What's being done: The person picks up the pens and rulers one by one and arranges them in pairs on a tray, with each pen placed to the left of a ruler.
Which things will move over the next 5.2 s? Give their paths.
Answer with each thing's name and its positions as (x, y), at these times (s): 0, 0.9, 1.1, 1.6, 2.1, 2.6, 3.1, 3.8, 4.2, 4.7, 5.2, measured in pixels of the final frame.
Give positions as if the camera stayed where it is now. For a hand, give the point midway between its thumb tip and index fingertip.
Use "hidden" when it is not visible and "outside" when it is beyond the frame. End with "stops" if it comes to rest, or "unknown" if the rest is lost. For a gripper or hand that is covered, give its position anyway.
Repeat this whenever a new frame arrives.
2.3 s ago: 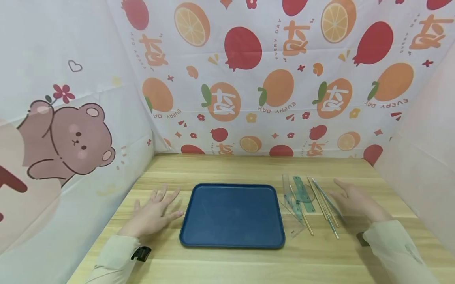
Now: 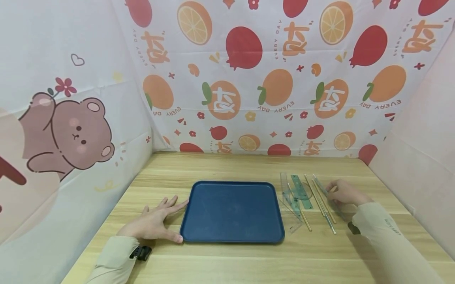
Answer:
teal pencil: (328, 196) (318, 187) (313, 186) (300, 185) (290, 187) (276, 189) (262, 194) (246, 200) (234, 201) (220, 204) (213, 208)
right hand: (317, 196) (304, 185) (300, 184) (287, 182) (276, 182) (263, 184) (248, 189) (231, 193) (219, 196) (206, 199) (198, 202)

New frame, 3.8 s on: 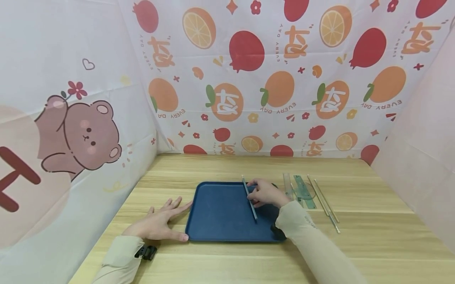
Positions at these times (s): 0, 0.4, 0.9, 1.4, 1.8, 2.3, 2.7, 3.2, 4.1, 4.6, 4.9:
teal pencil: (250, 199) (238, 200) (225, 203) (217, 207) (211, 207) (203, 209) (201, 209) stops
right hand: (235, 193) (223, 195) (210, 198) (202, 202) (197, 202) (191, 203) (188, 204) (185, 206) (189, 206) (198, 204) (207, 199)

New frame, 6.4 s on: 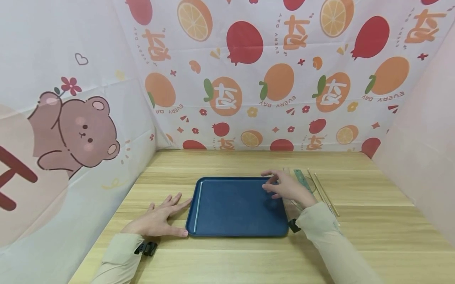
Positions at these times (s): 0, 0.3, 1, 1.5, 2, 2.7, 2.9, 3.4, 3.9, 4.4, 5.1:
right hand: (250, 181) (259, 179) (278, 176) (286, 179) (286, 179) (280, 176) (279, 176) (279, 177) (278, 178) (279, 181) (280, 176)

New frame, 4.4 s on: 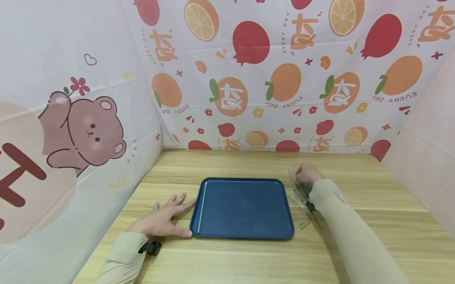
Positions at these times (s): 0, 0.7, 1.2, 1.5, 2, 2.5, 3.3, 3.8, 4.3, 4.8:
clear straight ruler: (296, 186) (297, 186) (299, 185) (299, 184) (298, 183) (297, 183) (290, 183) (284, 183) (277, 185) (272, 186)
right hand: (285, 182) (286, 178) (287, 175) (286, 174) (285, 171) (284, 170) (276, 169) (271, 170) (267, 172) (262, 172)

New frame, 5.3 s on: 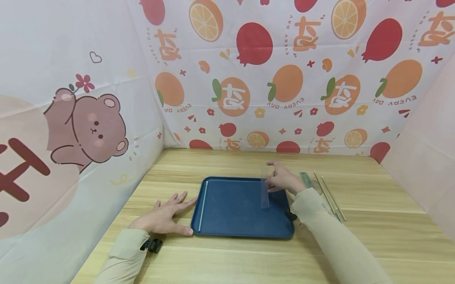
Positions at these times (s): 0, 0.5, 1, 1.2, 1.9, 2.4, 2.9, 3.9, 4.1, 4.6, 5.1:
clear straight ruler: (264, 188) (255, 191) (245, 195) (242, 197) (230, 199) (222, 201) (217, 203) (208, 204) stops
right hand: (255, 173) (244, 177) (235, 179) (231, 180) (219, 184) (213, 188) (206, 190) (199, 193) (199, 193) (197, 195) (203, 193)

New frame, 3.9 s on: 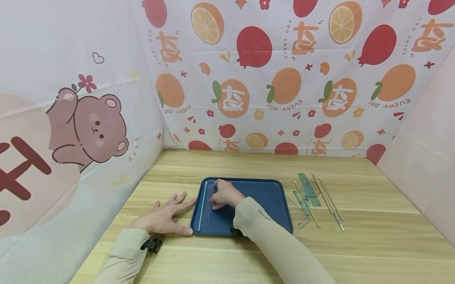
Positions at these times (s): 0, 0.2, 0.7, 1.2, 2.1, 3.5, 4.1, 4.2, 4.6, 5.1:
right hand: (199, 193) (199, 193) (197, 195) (202, 193) (224, 186) (266, 186) (286, 182) (288, 181) (298, 178) (307, 180)

